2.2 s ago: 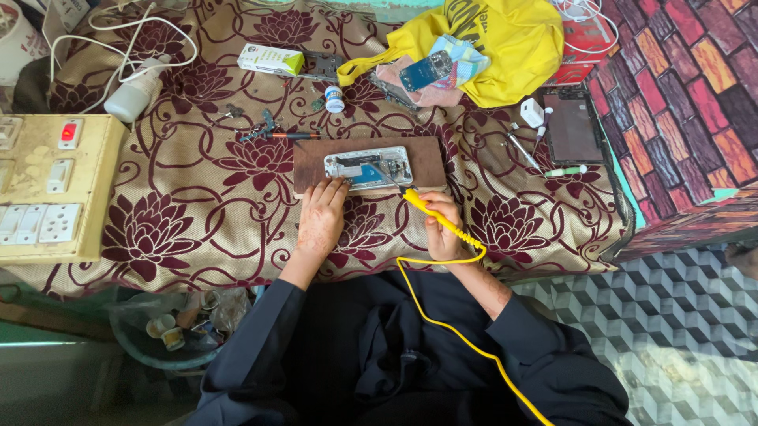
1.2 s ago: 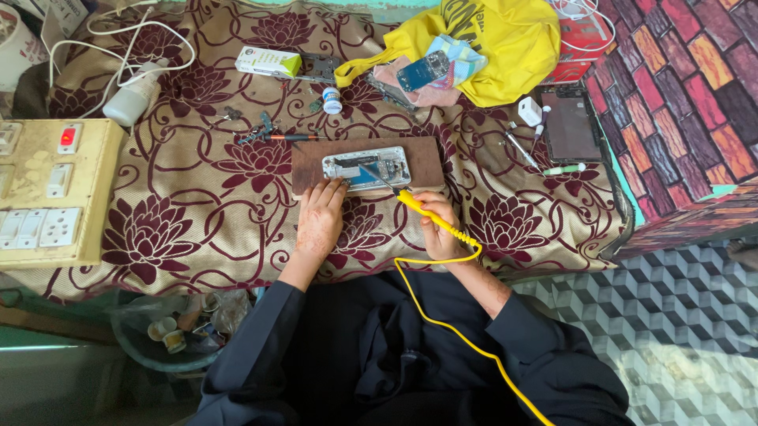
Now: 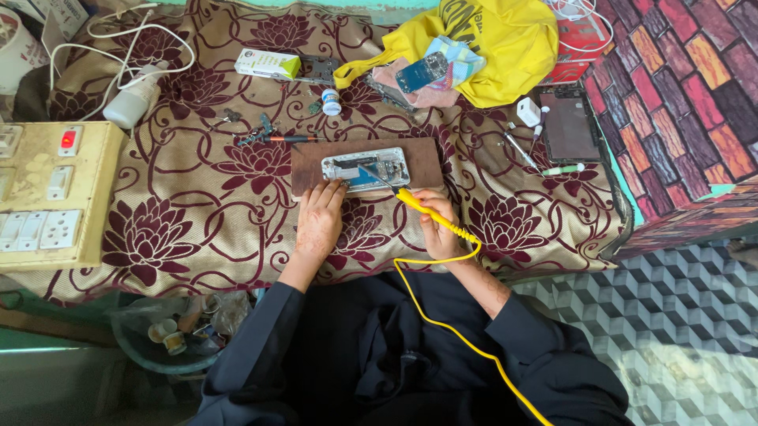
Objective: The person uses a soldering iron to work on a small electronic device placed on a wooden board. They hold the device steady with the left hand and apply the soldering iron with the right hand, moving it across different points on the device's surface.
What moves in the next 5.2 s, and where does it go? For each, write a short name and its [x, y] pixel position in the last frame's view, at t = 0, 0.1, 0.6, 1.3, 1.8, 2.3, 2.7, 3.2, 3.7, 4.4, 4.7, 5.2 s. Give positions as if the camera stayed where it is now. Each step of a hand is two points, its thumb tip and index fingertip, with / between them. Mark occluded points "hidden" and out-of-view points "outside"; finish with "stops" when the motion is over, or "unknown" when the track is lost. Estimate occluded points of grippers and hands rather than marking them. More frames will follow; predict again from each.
yellow soldering iron: [420, 207] [420, 208] [420, 208] [419, 207] [419, 206] [419, 207] [419, 207] [422, 206] [418, 210] [439, 164] [422, 174] [425, 175]
right hand: [423, 215]/[423, 204] [422, 216]/[423, 204] [422, 216]/[422, 204] [422, 216]/[423, 203] [420, 214]/[423, 203] [421, 215]/[423, 203] [421, 214]/[423, 203] [423, 212]/[425, 203] [420, 217]/[423, 206] [441, 164]/[444, 155] [410, 174]/[415, 162] [423, 172]/[425, 166]

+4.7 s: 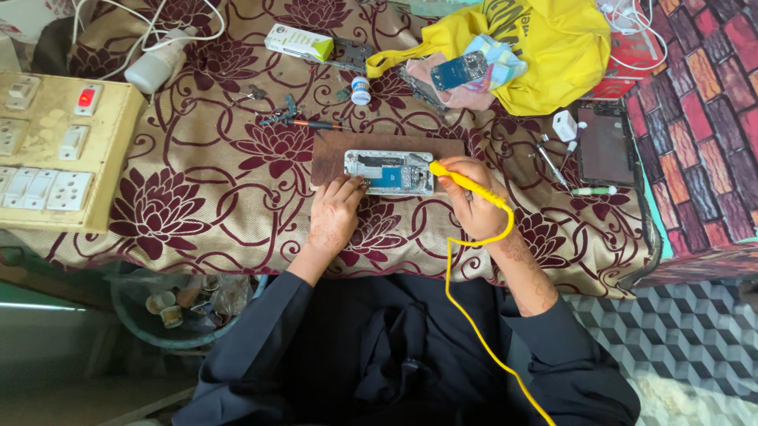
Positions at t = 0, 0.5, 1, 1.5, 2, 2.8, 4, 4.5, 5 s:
right hand: [443, 177]/[449, 165] [456, 177]/[459, 170] [442, 184]/[449, 177] [442, 183]/[448, 176] [437, 185]/[442, 179] [438, 186]/[441, 179] [445, 179]/[447, 173] [445, 178]/[448, 173] [452, 174]/[451, 167]

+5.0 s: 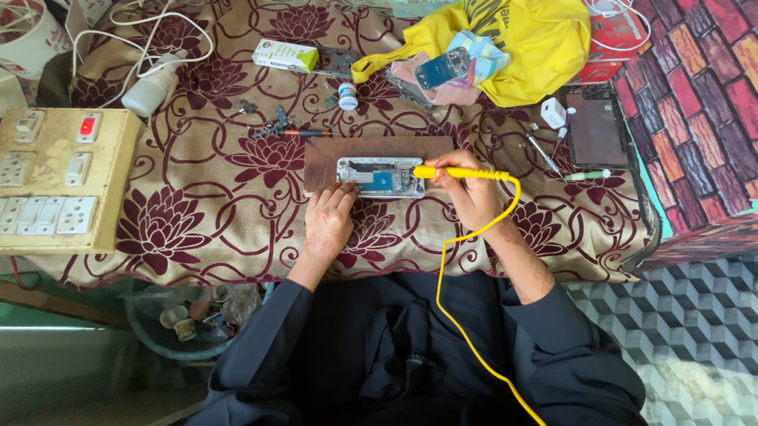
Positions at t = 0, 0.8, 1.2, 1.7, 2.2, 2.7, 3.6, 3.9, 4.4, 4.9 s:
yellow soldering iron: [443, 173] [465, 171] [467, 172] [465, 173] stops
right hand: [439, 172]/[437, 166] [476, 168]/[471, 164] [480, 167]/[475, 166] [478, 169]/[472, 166] stops

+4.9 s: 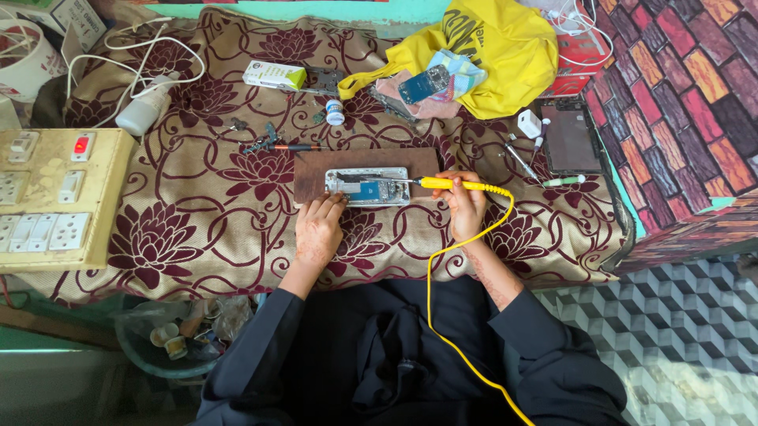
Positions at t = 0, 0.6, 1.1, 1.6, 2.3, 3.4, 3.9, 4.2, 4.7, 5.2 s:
right hand: [459, 180]/[451, 178] [460, 179]/[452, 176] [461, 179]/[453, 177] [457, 179]/[450, 177] [454, 182]/[446, 179] [443, 184]/[441, 180] [441, 185]/[440, 182] [437, 187]/[436, 184] stops

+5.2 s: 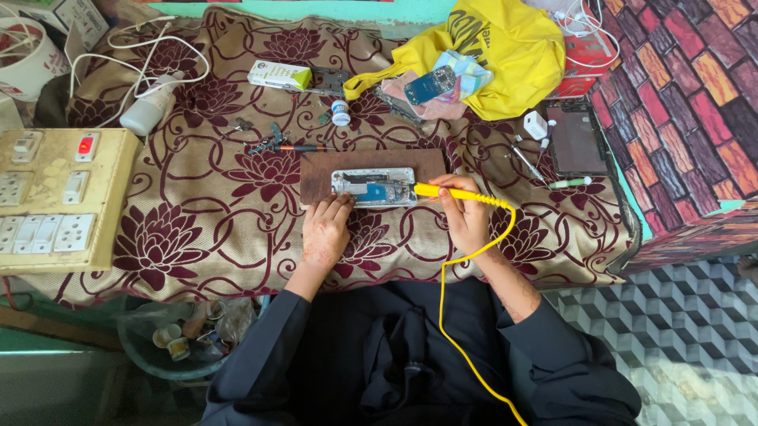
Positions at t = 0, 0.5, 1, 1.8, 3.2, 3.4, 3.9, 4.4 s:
right hand: [442, 191]/[442, 186] [441, 191]/[442, 186] [439, 192]/[439, 186] [433, 198]/[434, 189] [437, 195]/[438, 188] [437, 194]/[439, 188] [435, 196]/[435, 189] [430, 202]/[430, 193]

